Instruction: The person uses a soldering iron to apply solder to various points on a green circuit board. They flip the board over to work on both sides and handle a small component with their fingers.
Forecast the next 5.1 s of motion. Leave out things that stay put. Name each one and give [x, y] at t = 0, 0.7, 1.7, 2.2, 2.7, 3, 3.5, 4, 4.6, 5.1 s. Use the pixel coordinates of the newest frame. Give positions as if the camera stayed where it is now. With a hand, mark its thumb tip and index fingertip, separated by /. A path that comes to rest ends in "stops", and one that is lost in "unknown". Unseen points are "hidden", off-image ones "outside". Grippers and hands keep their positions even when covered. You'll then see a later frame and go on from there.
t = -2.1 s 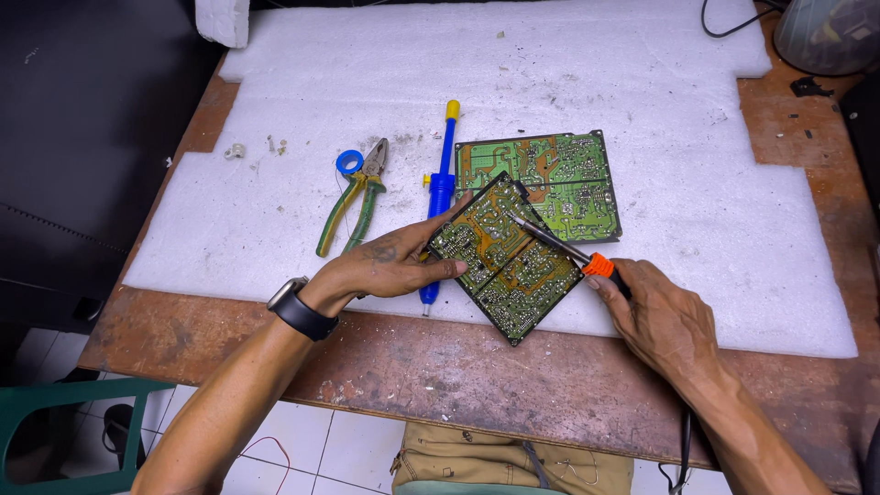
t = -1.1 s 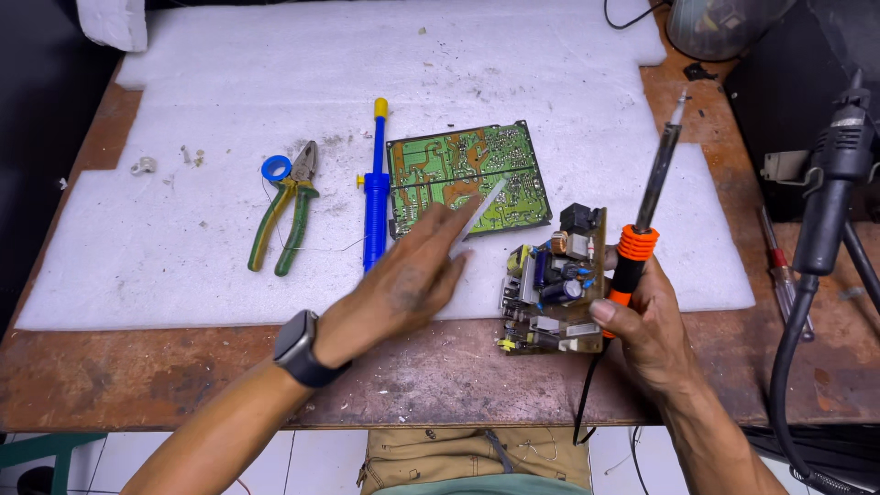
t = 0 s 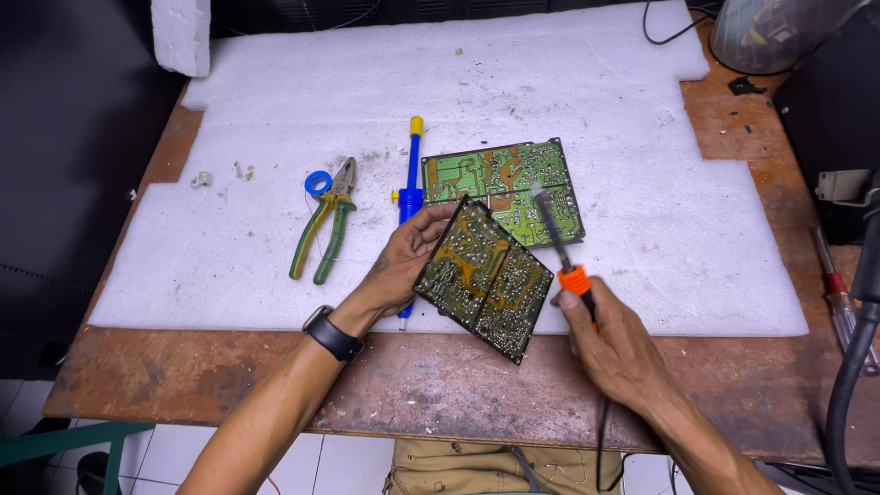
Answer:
orange and black soldering iron: [573, 281] [550, 306] [543, 327] [539, 332] [540, 329] [541, 329] [541, 327] [542, 326] stops
left hand: [458, 248]/[461, 209] [458, 256]/[463, 212] [473, 261]/[472, 211] [473, 266]/[468, 217] [471, 264]/[470, 218] [473, 267]/[470, 217] [475, 268]/[472, 216] [474, 265]/[471, 216] [475, 261]/[471, 214] [472, 257]/[472, 220]
right hand: [570, 291]/[562, 309] [547, 326]/[559, 338] [541, 345]/[547, 371] [534, 350]/[543, 378] [537, 347]/[535, 365] [538, 344]/[536, 370] [541, 342]/[536, 369] [543, 345]/[545, 362] [535, 347]/[553, 344] [533, 343]/[556, 348]

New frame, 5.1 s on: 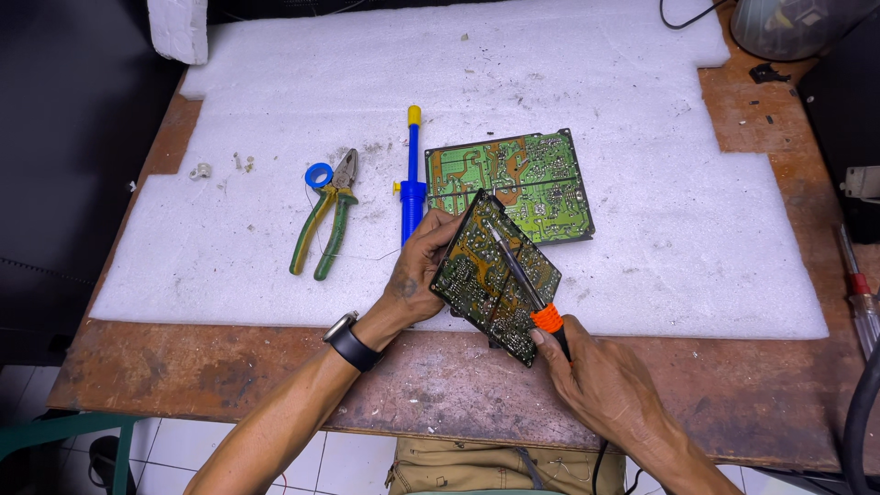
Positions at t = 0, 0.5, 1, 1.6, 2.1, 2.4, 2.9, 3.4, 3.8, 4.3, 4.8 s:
orange and black soldering iron: [547, 318] [553, 324] [555, 328] [549, 331] [553, 327] [558, 311] [576, 290] [591, 277] stops
brown circuit board with dark green underside: [495, 279] [494, 279] [495, 279] [495, 280] [497, 275] [497, 255] [495, 246] stops
left hand: [477, 253]/[477, 214] [480, 259]/[478, 210] [475, 254]/[476, 208] [484, 261]/[482, 210] [485, 260]/[485, 206] [490, 229]/[506, 188] [490, 215]/[508, 186] [490, 217]/[507, 183] [490, 217]/[507, 185] [491, 214]/[506, 197] [494, 213]/[509, 193]
right hand: [539, 342]/[563, 347] [547, 346]/[560, 353] [552, 348]/[550, 357] [546, 348]/[565, 373] [549, 344]/[566, 377] [551, 326]/[577, 354] [565, 311]/[590, 320] [592, 293]/[605, 289] [585, 295]/[609, 297] [580, 291]/[593, 279] [587, 288]/[590, 287]

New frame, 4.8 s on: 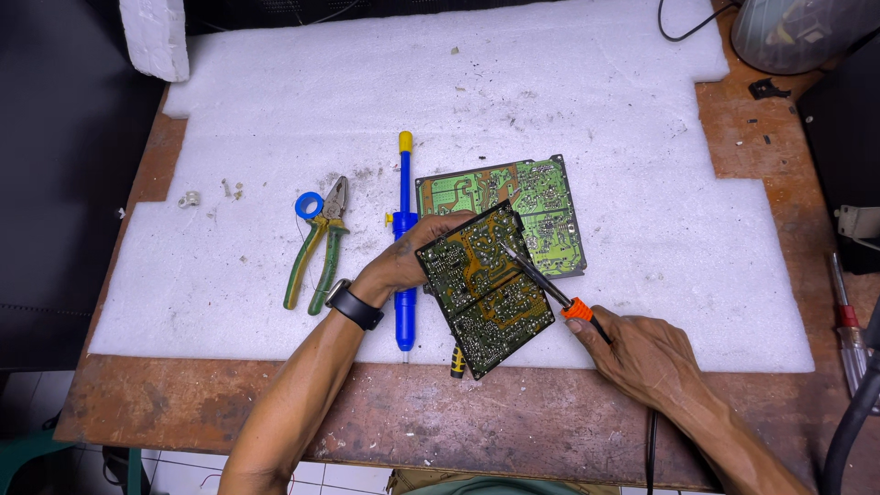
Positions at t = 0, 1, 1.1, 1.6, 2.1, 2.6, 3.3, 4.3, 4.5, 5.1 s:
orange and black soldering iron: [577, 311] [580, 314] [581, 315] [578, 314] [575, 322] [564, 330] [555, 339] [549, 339] stops
left hand: [482, 256]/[498, 235] [479, 264]/[501, 227] [478, 265]/[502, 227] [481, 270]/[500, 230] [480, 260]/[478, 257] [479, 259]/[484, 251] [480, 264]/[478, 257] [484, 273]/[488, 239] stops
right hand: [576, 328]/[580, 321] [576, 325]/[602, 345] [577, 325]/[603, 346] [575, 325]/[602, 344] [573, 335]/[575, 346] [563, 346]/[563, 344] [553, 354]/[561, 374] [547, 355]/[545, 356] [541, 355]/[557, 375] [542, 353]/[559, 376]

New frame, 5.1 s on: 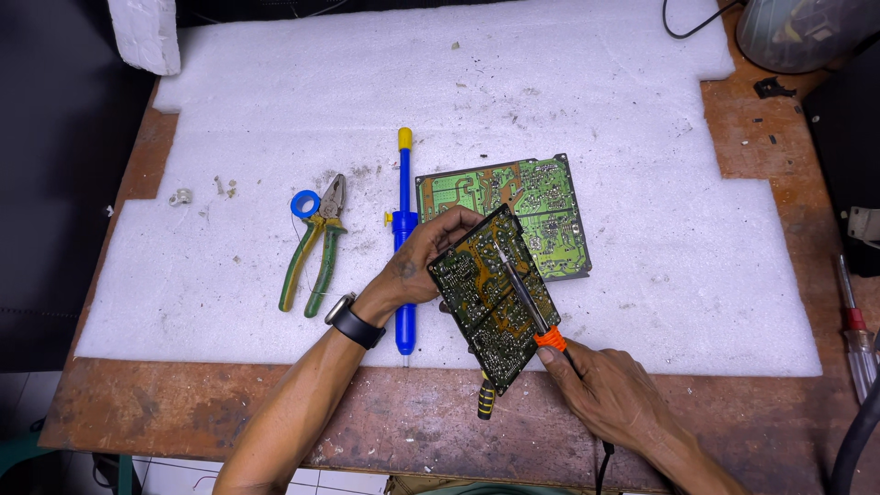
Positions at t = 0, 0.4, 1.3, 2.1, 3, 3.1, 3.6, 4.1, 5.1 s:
orange and black soldering iron: [550, 340] [559, 336] [581, 311] [571, 313] stops
left hand: [484, 263]/[488, 232] [487, 268]/[494, 229] [483, 265]/[490, 225] [483, 258]/[492, 223] [486, 266]/[493, 220] stops
right hand: [545, 355]/[562, 378] [558, 349]/[547, 357] [577, 332]/[586, 328] [566, 331]/[578, 323] [566, 332]/[584, 326] [566, 332]/[581, 324] [568, 331]/[569, 320] [565, 334]/[564, 321] [567, 318]/[601, 350]

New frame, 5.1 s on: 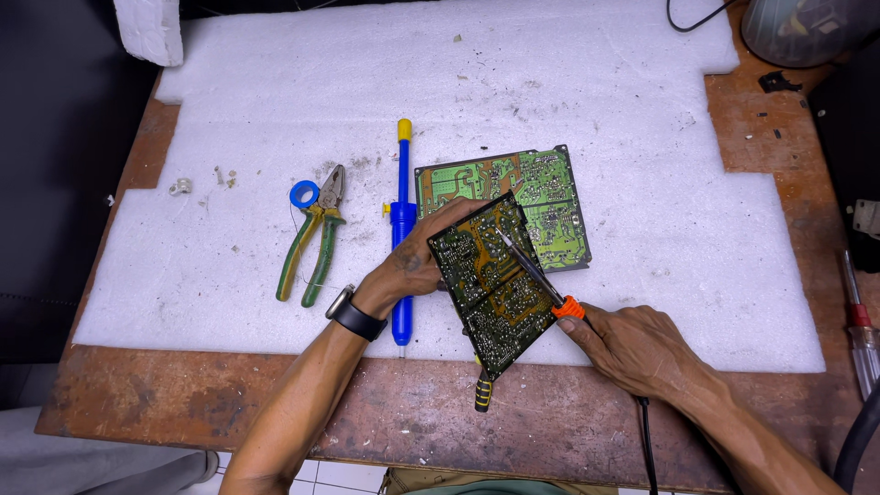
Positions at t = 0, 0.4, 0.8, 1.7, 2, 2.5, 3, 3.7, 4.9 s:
orange and black soldering iron: [568, 309] [568, 304] [545, 321] [727, 187] [626, 140] [624, 179] [612, 179] [605, 181] [605, 181]
brown circuit board with dark green underside: [495, 283] [488, 283] [504, 288] [557, 218] [520, 207] stops
small copper coil component: hidden hidden hidden [427, 207] [427, 209] [433, 213] [437, 215] [467, 243] [480, 263]
left hand: [485, 262]/[496, 207] [491, 266]/[496, 205] [503, 253]/[494, 209] [442, 207]/[442, 168] [443, 210]/[427, 167] [452, 221]/[436, 179] [452, 228]/[427, 176] [477, 255]/[454, 207] [480, 273]/[484, 250]
right hand: [564, 310]/[598, 343] [569, 310]/[588, 338] [490, 403]/[539, 332] [648, 208]/[676, 232] [590, 176]/[615, 185] [620, 193]/[640, 176] [639, 201]/[618, 172] [491, 261]/[482, 245] [503, 265]/[502, 257]

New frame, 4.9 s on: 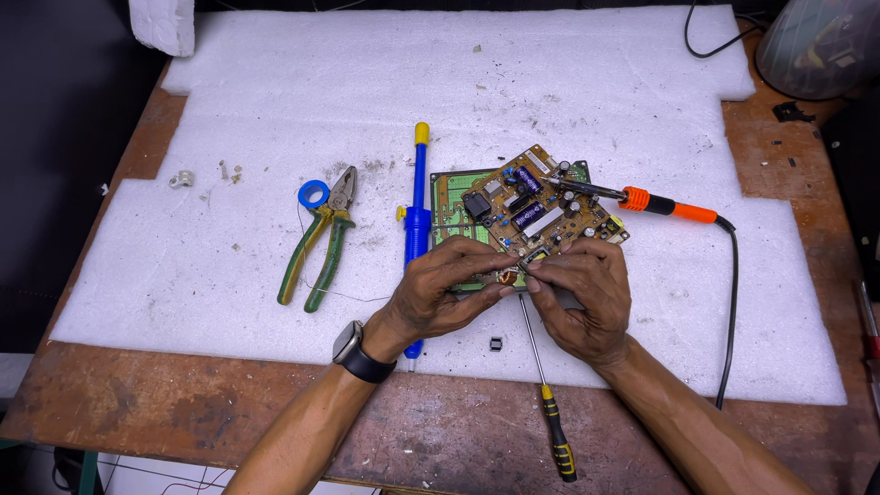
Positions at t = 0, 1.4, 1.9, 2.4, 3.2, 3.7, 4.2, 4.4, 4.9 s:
orange and black soldering iron: [635, 198] [635, 198] [635, 198] [708, 145] [649, 186] [656, 175] [727, 169] [706, 171] [753, 155]
brown circuit board with dark green underside: [543, 209] [543, 209] [543, 209] [543, 209] [551, 221] [540, 214] [587, 198] [571, 199] [570, 200]
light green circuit board: [469, 230] [469, 230] [469, 230] [469, 230] [517, 244] [504, 250] [550, 241] [538, 239] [537, 239]
small copper coil component: [506, 275] [508, 273] [495, 263] [514, 291] [511, 261] [515, 305] hidden hidden hidden
green and yellow pliers: [322, 234] [322, 234] [322, 234] [322, 234] [322, 234] [322, 234] [322, 234] [341, 201] [342, 157]
left hand: [505, 286]/[512, 261] [510, 286]/[520, 260] [503, 275]/[509, 250] [519, 306]/[524, 286] [520, 270]/[520, 250] [515, 311]/[519, 300] [375, 190]/[366, 207] [366, 237]/[337, 212] [348, 176]/[351, 153]
right hand: [529, 279]/[528, 270] [520, 281]/[521, 276] [575, 239]/[566, 240] [689, 172]/[695, 158] [606, 225]/[629, 219] [610, 222]/[630, 214] [663, 197]/[690, 203] [644, 200]/[673, 204] [722, 177]/[729, 189]

